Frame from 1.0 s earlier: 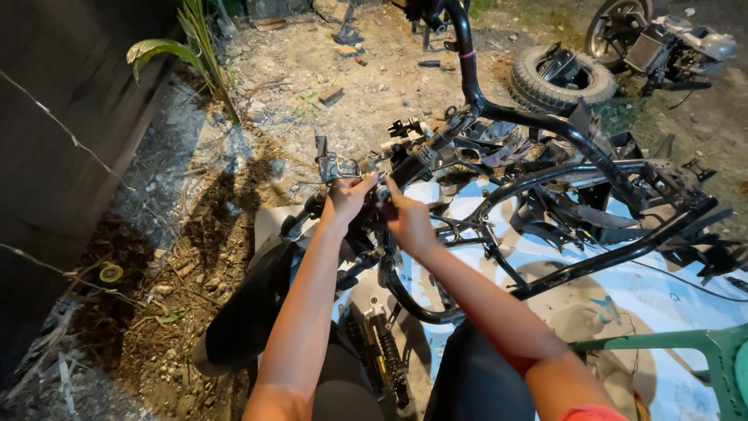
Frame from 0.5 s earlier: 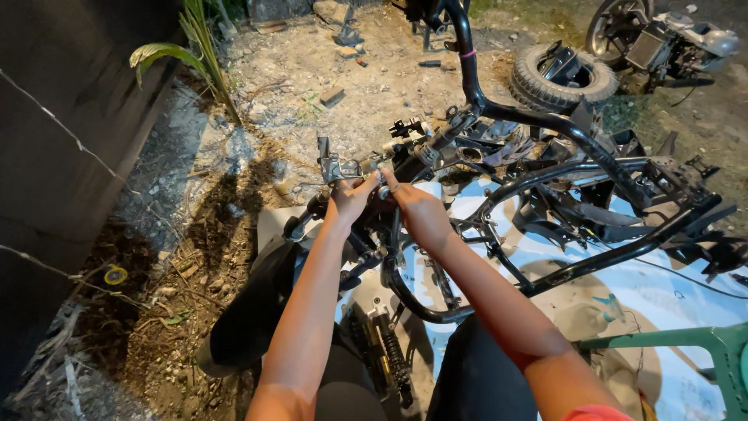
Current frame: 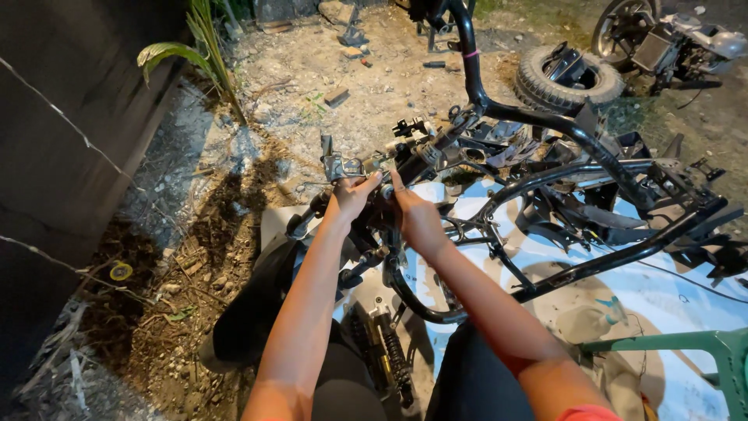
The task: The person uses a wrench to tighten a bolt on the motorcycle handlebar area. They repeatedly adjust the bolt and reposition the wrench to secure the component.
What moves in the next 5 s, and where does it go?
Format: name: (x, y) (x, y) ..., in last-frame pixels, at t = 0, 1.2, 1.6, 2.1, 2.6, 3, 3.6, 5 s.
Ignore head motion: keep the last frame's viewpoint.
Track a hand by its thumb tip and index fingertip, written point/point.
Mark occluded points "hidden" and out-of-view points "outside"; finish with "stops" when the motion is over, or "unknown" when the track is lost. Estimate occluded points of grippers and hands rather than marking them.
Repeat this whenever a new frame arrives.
metal socket wrench: (387, 189) (387, 194) (385, 188) (389, 190) (384, 187) hidden hidden (371, 178)
left hand: (378, 174)/(378, 186) (380, 174)/(377, 188) (375, 174)/(375, 189) (381, 176)/(381, 189) (374, 175)/(376, 183) (368, 172)/(364, 186) (369, 172)/(371, 175) (357, 179)/(365, 185)
right hand: (394, 204)/(395, 167) (374, 205)/(376, 196) (401, 207)/(387, 166) (402, 209)/(399, 168) (407, 199)/(380, 166) (393, 184)/(372, 169) (379, 182)/(375, 173) (369, 179)/(376, 173)

